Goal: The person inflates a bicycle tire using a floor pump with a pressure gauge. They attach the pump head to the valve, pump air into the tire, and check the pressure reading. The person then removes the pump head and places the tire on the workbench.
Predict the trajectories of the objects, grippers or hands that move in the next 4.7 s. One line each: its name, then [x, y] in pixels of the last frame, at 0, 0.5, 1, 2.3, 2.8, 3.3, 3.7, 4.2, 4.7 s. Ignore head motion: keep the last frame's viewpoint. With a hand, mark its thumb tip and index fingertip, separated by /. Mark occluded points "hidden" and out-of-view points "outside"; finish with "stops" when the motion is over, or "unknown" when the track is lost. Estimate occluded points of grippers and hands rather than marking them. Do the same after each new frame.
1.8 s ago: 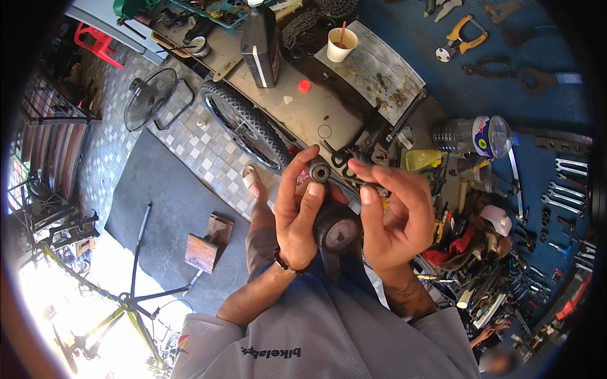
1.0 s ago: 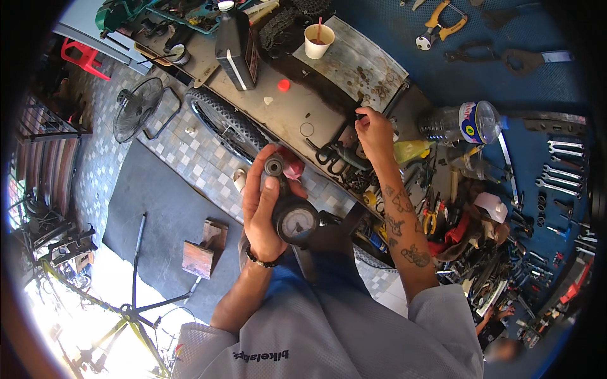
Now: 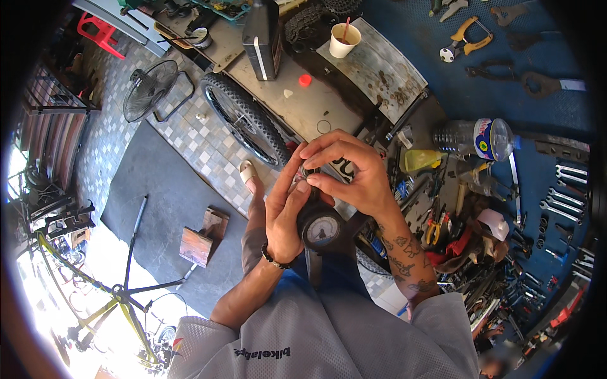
small dark metal bolt tool: hidden hidden [391, 131] [342, 181] stops
left hand: [304, 185]/[301, 151] [310, 187]/[307, 151] [301, 186]/[300, 148] [314, 178]/[314, 149] [313, 180]/[313, 151] [314, 181]/[314, 150] stops
right hand: [314, 180]/[312, 167] [320, 186]/[313, 170] [392, 119]/[394, 110] [338, 181]/[342, 171] [335, 181]/[337, 172] [336, 183]/[340, 173] [338, 185]/[340, 176] [336, 184]/[336, 172] [338, 184]/[340, 170]

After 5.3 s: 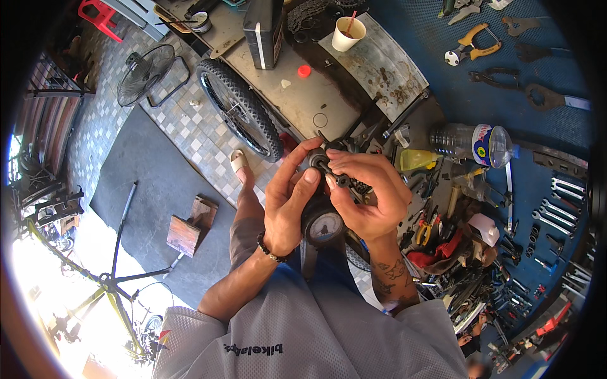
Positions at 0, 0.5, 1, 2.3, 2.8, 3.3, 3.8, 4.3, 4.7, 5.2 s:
tire inflator with pressure gauge: [323, 223] [323, 222] [322, 221] [323, 221] [323, 222] [324, 224] [319, 224] [302, 219] [304, 216] [316, 218]
small dark metal bolt tool: [339, 177] [339, 171] [344, 171] [342, 173] [356, 166] [355, 183] [354, 146] [371, 95] hidden hidden
green T-handle hex wrench: hidden hidden hidden hidden hidden hidden hidden [361, 155] [361, 155] [429, 147]
left hand: [314, 171]/[314, 141] [313, 169]/[314, 140] [312, 169]/[314, 140] [313, 169]/[315, 140] [313, 169]/[317, 142] [311, 169]/[312, 140] [304, 170]/[313, 144] [283, 165]/[294, 145] [288, 167]/[299, 145] [299, 167]/[309, 147]
right hand: [334, 177]/[338, 164] [339, 173]/[345, 160] [338, 171]/[342, 156] [337, 171]/[339, 158] [352, 166]/[360, 153] [330, 176]/[319, 157] [335, 148]/[337, 139] [373, 99]/[374, 90] [377, 137]/[374, 134] [371, 168]/[365, 151]

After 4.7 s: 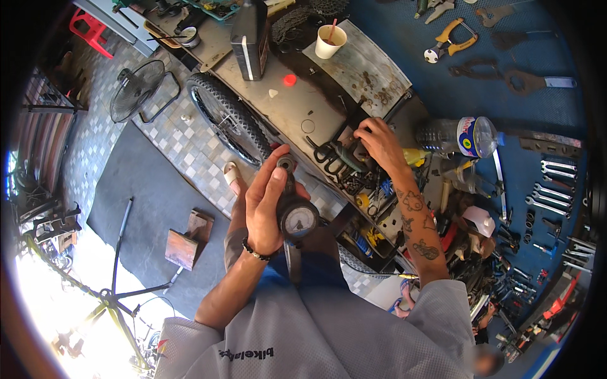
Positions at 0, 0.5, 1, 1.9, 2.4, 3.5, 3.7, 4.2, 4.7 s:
tire inflator with pressure gauge: [297, 217] [308, 218] [312, 221] [308, 233] [314, 218] [305, 235] [302, 231] [300, 222] [307, 214]
small dark metal bolt tool: hidden hidden hidden hidden hidden hidden hidden [340, 99] [295, 133]
green T-handle hex wrench: [349, 156] [409, 141] [345, 163] [307, 207] [305, 178] [369, 101] [371, 99] [366, 95] [366, 95]
left hand: [279, 170]/[288, 149] [288, 170]/[297, 151] [290, 173]/[298, 153] [288, 173]/[297, 154] [289, 168]/[297, 149] [287, 181]/[302, 156] [282, 179]/[297, 154] [279, 170]/[292, 148] [288, 167]/[293, 144]
right hand: [365, 139]/[361, 136] [357, 165]/[350, 149] [319, 178]/[309, 168] [297, 178]/[303, 161] [301, 176]/[305, 162] [360, 116]/[364, 119] [363, 115]/[372, 118] [341, 105]/[348, 99] [340, 134]/[346, 121]

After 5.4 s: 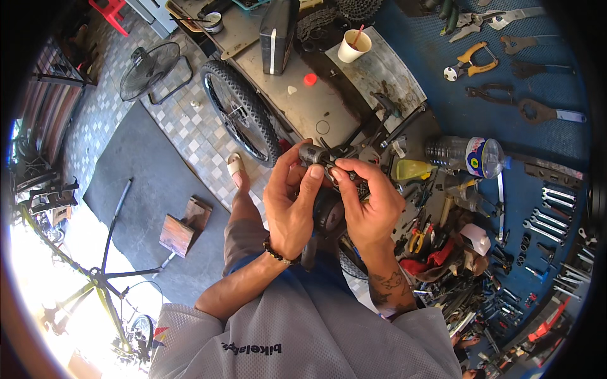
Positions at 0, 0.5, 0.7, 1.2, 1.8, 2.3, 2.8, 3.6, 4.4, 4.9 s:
tire inflator with pressure gauge: [325, 208] [322, 214] [320, 212] [309, 224] [300, 224] [296, 219] [297, 208] [303, 216] [281, 200] [251, 193]
small dark metal bolt tool: [341, 171] [341, 172] [339, 169] [343, 166] [345, 122] [337, 118] stops
green T-handle hex wrench: [385, 104] [385, 104] [385, 104] [385, 104] [385, 104] [385, 97] [473, 164] [433, 184] [368, 174] [401, 140]
left hand: [317, 167]/[307, 143] [315, 168]/[309, 147] [307, 166]/[305, 145] [299, 165]/[318, 148] [296, 169]/[321, 154] [282, 163]/[299, 139] [271, 144]/[291, 135] [281, 156]/[298, 145] [262, 141]/[273, 157] [215, 141]/[228, 159]
right hand: [337, 171]/[344, 161] [336, 170]/[342, 160] [333, 169]/[339, 160] [351, 173]/[356, 162] [343, 115]/[349, 115] [381, 101]/[390, 93] [453, 141]/[475, 123] [467, 169]/[430, 143] [380, 161]/[363, 155] [403, 125]/[401, 115]

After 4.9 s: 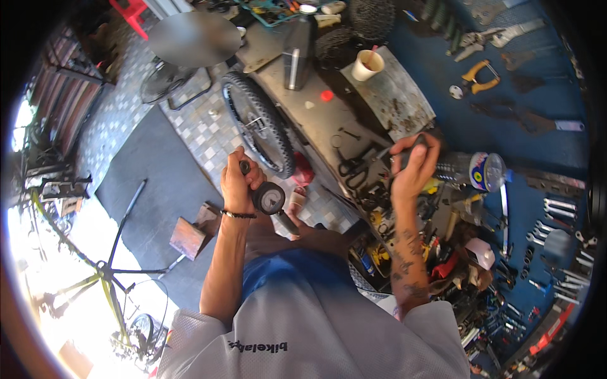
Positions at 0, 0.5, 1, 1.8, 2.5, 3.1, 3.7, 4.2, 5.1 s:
tire inflator with pressure gauge: [268, 198] [253, 208] [219, 174] [237, 210] [364, 283] [417, 200] [397, 239] [332, 252] [224, 181]
green T-handle hex wrench: [408, 153] [393, 133] [393, 133] [393, 133] [393, 133] [393, 133] [393, 133] [393, 133] hidden
air hose with brass coupler: hidden hidden [333, 291] [319, 285] [356, 364] [354, 364] [359, 366] [359, 349] [208, 188]
air blow gun with thin nozzle: [412, 302] [412, 302] [412, 302] [420, 296] [375, 326] [402, 239] [403, 228] [403, 228] hidden
left hand: [237, 148]/[249, 165] [215, 152]/[225, 172] [242, 200]/[251, 173] [258, 229]/[263, 220] [372, 298]/[370, 296] [409, 220]/[404, 220] [408, 251]/[400, 251] [355, 260]/[352, 257] [225, 190]/[219, 169]
right hand: [410, 140]/[409, 131] [323, 186]/[327, 165] [232, 215]/[250, 180] [403, 289]/[402, 289] [341, 308]/[341, 303] [324, 316]/[326, 311] [328, 306]/[331, 300] [315, 286]/[319, 280] [204, 168]/[219, 142]

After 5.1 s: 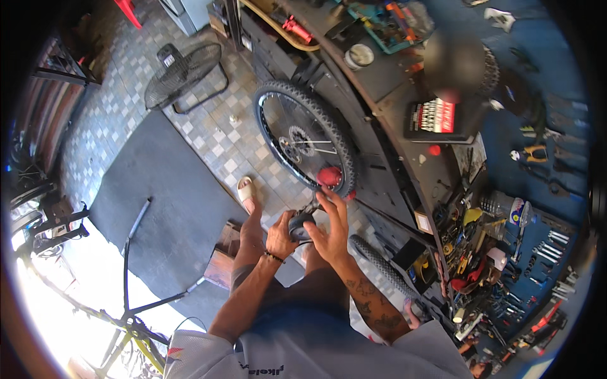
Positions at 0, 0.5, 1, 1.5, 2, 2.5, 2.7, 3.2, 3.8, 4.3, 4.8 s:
tire inflator with pressure gauge: [302, 224] [314, 176] [322, 169] [327, 171] [326, 174] [311, 181] [314, 179] stops
air hose with brass coupler: [303, 244] [323, 252] [326, 250] [320, 248] [319, 247] [311, 243] [305, 241] [271, 223] stops
left hand: [302, 233]/[295, 211] [305, 190]/[299, 180] [314, 184]/[308, 173] [316, 186]/[311, 173] [314, 190]/[309, 178] [304, 196]/[297, 186] [306, 195]/[300, 182] stops
right hand: [306, 225]/[325, 193] [341, 163]/[353, 145] [346, 162]/[352, 143] [347, 162]/[353, 144] [344, 166]/[350, 147] [317, 164]/[335, 141] [317, 159]/[334, 141] [320, 156]/[336, 141] [312, 153]/[323, 142] [317, 156]/[322, 150] [321, 154]/[325, 147]

